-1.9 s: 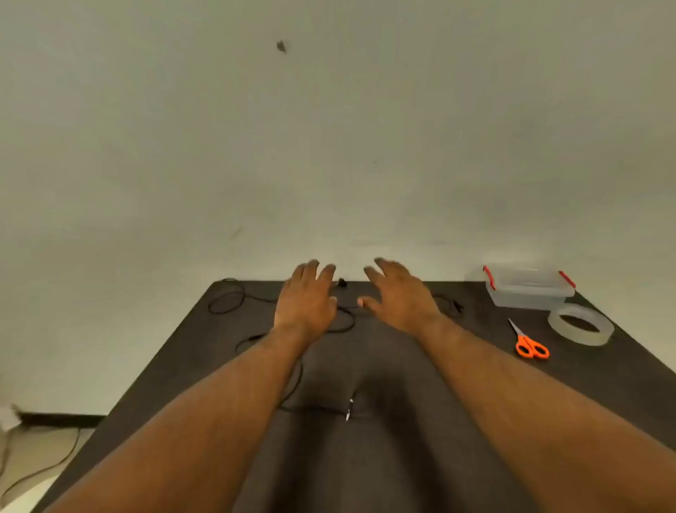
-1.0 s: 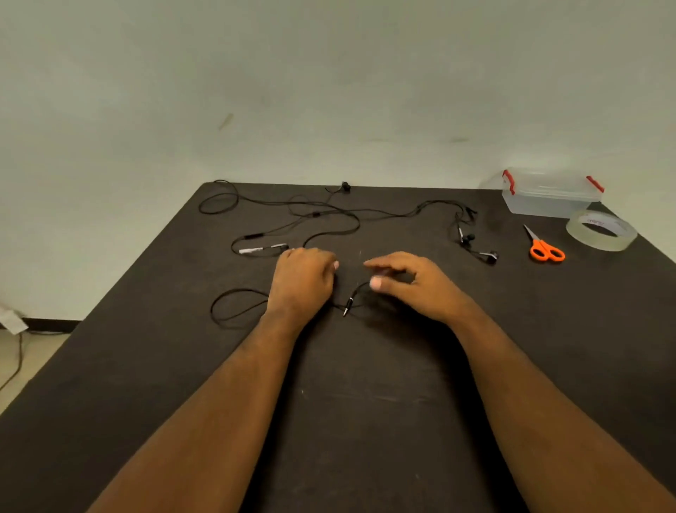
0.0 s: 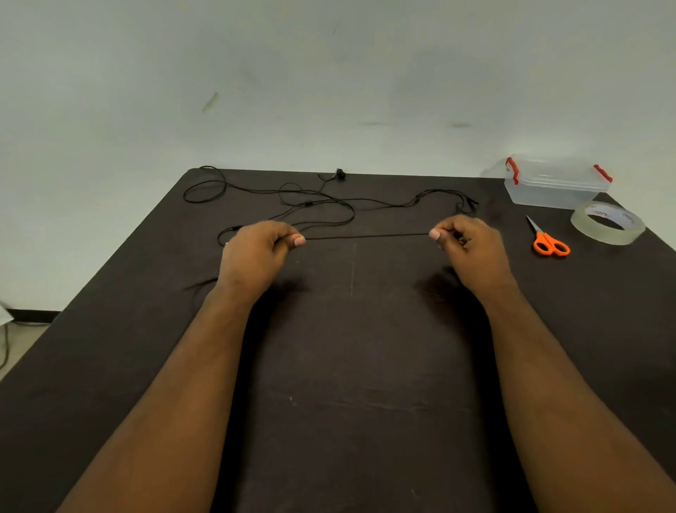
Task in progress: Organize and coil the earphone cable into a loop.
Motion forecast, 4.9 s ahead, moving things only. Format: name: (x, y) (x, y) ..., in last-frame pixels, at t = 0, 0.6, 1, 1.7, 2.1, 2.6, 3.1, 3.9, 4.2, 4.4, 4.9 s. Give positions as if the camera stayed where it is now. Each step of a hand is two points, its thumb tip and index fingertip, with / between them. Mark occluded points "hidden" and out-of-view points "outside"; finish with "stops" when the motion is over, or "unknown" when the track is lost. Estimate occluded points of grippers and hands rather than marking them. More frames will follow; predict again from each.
black wired earphones: (338, 237) (299, 232) (338, 242) (316, 231) (334, 243) (330, 247) (354, 256) (348, 260) (355, 249) (361, 240) (360, 257)
left hand: (300, 231)/(300, 232) (352, 253)/(350, 258) (317, 233)/(316, 235) (356, 251)/(355, 257) (318, 231)/(319, 237) (320, 226)/(318, 236) (353, 246)/(352, 255) (352, 250)/(352, 259) (340, 242)/(337, 250) (317, 231)/(317, 238) (358, 254)/(352, 262)
right hand: (432, 230)/(434, 235) (356, 258)/(355, 221) (426, 233)/(425, 231) (356, 269)/(352, 228) (411, 239)/(411, 229) (403, 249)/(426, 197) (374, 255)/(371, 246) (356, 270)/(350, 238) (393, 246)/(390, 236) (425, 236)/(422, 229) (356, 273)/(354, 240)

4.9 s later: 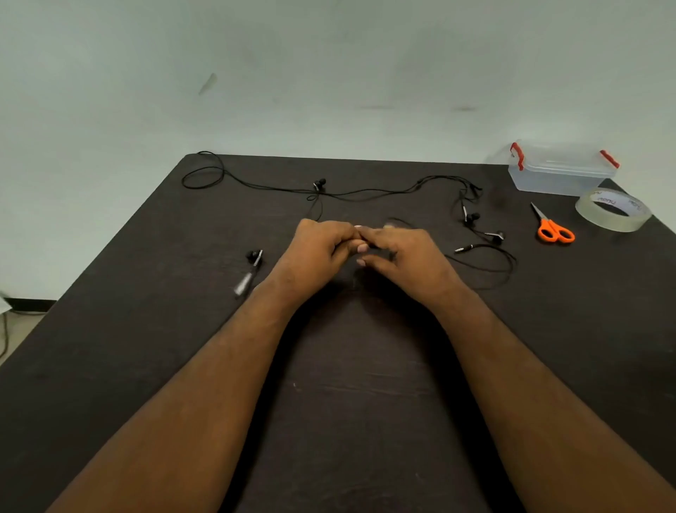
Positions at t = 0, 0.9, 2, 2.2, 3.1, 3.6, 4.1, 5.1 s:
black wired earphones: (370, 238) (374, 220) (356, 221) (354, 219) (371, 239) (348, 214) (375, 238) (336, 211)
left hand: (362, 240)/(355, 248) (338, 223)/(329, 231) (290, 212)/(288, 219) (283, 210)/(283, 215) (360, 236)/(363, 233) (243, 202)/(249, 204) (371, 237)/(370, 236) (226, 201)/(228, 209)
right hand: (359, 259)/(357, 226) (396, 243)/(416, 195) (422, 226)/(420, 222) (425, 224)/(423, 221) (371, 236)/(377, 241) (426, 222)/(425, 224) (376, 236)/(380, 236) (441, 219)/(437, 216)

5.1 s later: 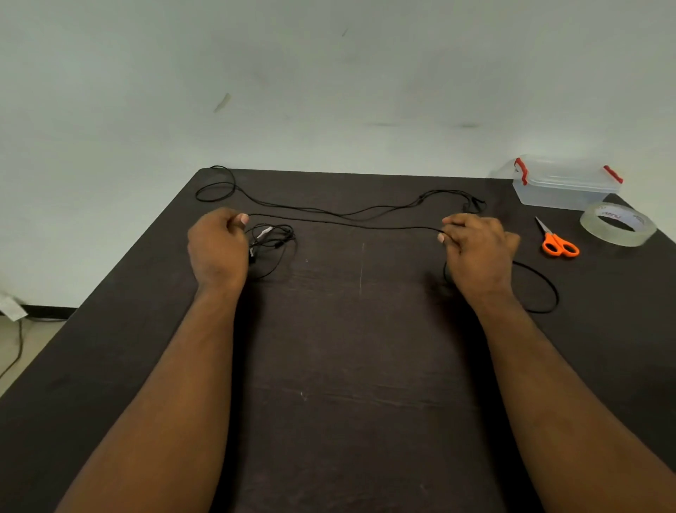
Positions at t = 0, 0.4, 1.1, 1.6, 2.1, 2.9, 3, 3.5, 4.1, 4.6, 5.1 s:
black wired earphones: (343, 224) (336, 233) (294, 239) (285, 260) (320, 255) (293, 251) (293, 249) (284, 257) (305, 240) (304, 240) (396, 249)
left hand: (238, 215)/(240, 222) (381, 254)/(386, 225) (250, 204)/(256, 209) (381, 249)/(384, 236) (303, 214)/(308, 215) (377, 260)/(378, 260) (375, 255)/(375, 257) (366, 246)/(371, 249) (387, 271)/(375, 273) (369, 242)/(384, 241) (393, 267)/(393, 258)
right hand: (446, 233)/(442, 230) (396, 243)/(392, 239) (428, 231)/(422, 232) (387, 246)/(381, 244) (408, 240)/(409, 246) (443, 200)/(438, 198) (429, 218)/(417, 222) (376, 269)/(364, 274) (409, 223)/(400, 223) (385, 267)/(366, 270) (430, 214)/(414, 199)

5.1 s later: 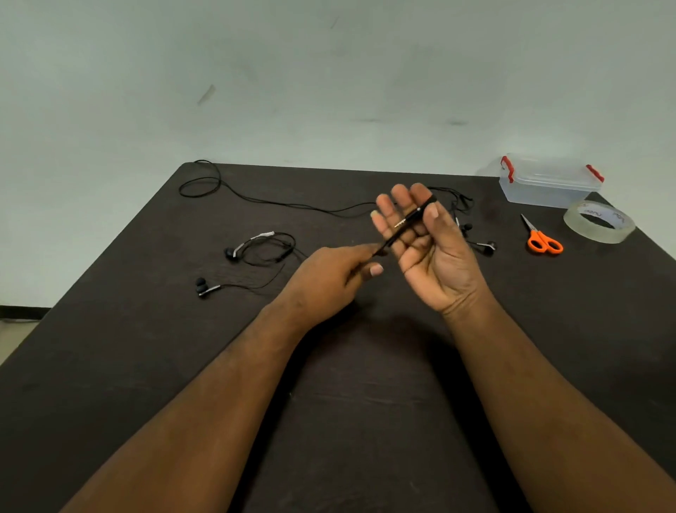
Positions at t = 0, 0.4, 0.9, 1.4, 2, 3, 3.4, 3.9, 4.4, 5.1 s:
black wired earphones: (386, 245) (366, 251) (374, 250) (370, 250) (374, 262) (375, 286) (399, 242) (372, 241) (362, 260) (356, 274)
left hand: (382, 264)/(382, 255) (349, 236)/(343, 238) (355, 256)/(366, 261) (357, 249)/(358, 248) (357, 261)/(369, 267) (362, 245)/(364, 238) (375, 262)/(381, 272) (358, 274)/(357, 270) (351, 256)/(350, 258) (352, 239)/(356, 237)
right hand: (420, 210)/(403, 195) (379, 257)/(384, 271) (388, 224)/(367, 218) (363, 257)/(366, 275) (382, 240)/(356, 232) (371, 268)/(351, 276) (415, 217)/(393, 205) (365, 251)/(355, 241) (353, 268)/(366, 286) (363, 247)/(360, 266)

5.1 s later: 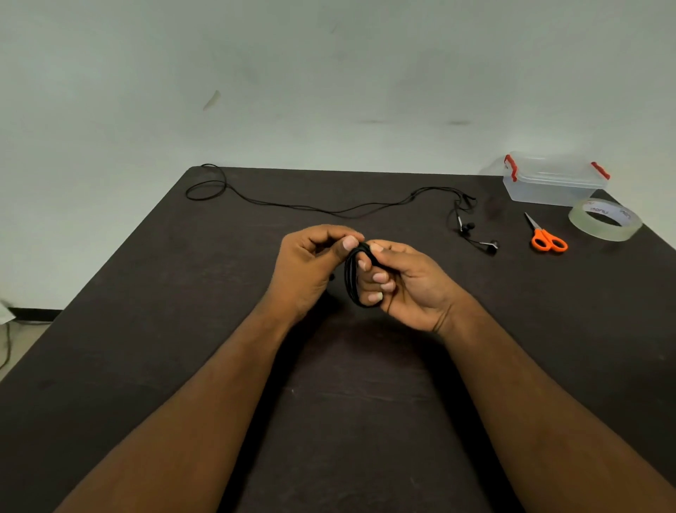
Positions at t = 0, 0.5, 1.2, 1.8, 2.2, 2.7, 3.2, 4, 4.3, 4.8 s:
black wired earphones: (357, 273) (375, 249) (366, 253) (356, 255) (354, 252) (361, 246) (371, 251) (367, 257) (365, 247) (371, 244)
left hand: (353, 239)/(357, 237) (371, 254)/(368, 236) (370, 267)/(370, 239) (362, 261)/(366, 252) (348, 254)/(353, 238) (358, 252)/(367, 234) (377, 255)/(384, 239) (374, 263)/(377, 257) (371, 253)/(373, 245) (360, 248)/(359, 228)
right hand: (364, 247)/(361, 265) (385, 225)/(381, 246) (379, 231)/(369, 251) (365, 244)/(362, 266) (354, 270)/(357, 262) (378, 253)/(365, 235) (372, 248)/(378, 225) (357, 245)/(342, 231) (363, 239)/(351, 228) (370, 242)/(352, 234)

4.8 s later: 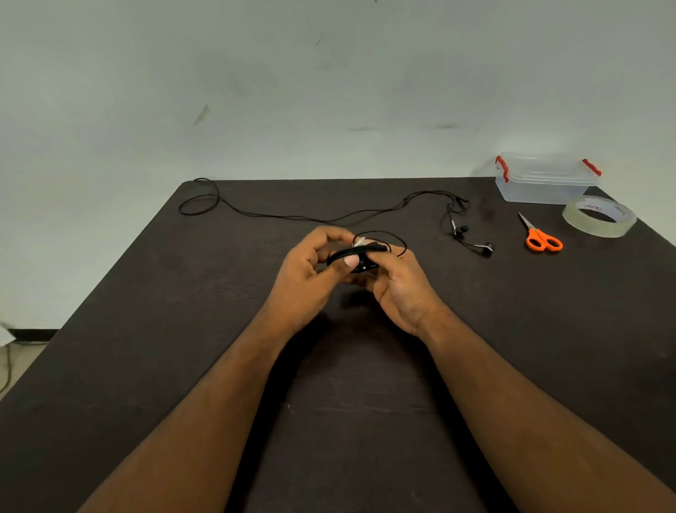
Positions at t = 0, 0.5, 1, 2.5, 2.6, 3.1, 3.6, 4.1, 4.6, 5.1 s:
black wired earphones: (363, 253) (360, 264) (361, 255) (335, 287) (335, 284) (356, 267) (352, 268) (358, 266) (362, 258) (354, 263)
left hand: (352, 258)/(350, 237) (373, 281)/(371, 281) (350, 269)/(352, 256) (323, 253)/(322, 256) (313, 252)/(317, 254) (333, 254)/(333, 244) (348, 266)/(350, 263) (360, 278)/(344, 239) (333, 269)/(332, 266) (344, 254)/(341, 253)
right hand: (362, 250)/(344, 244) (360, 255)/(348, 262) (368, 254)/(364, 248) (362, 284)/(340, 280) (365, 283)/(342, 279) (383, 265)/(364, 256) (363, 265)/(351, 241) (367, 263)/(364, 246) (376, 247)/(374, 227) (362, 254)/(361, 235)

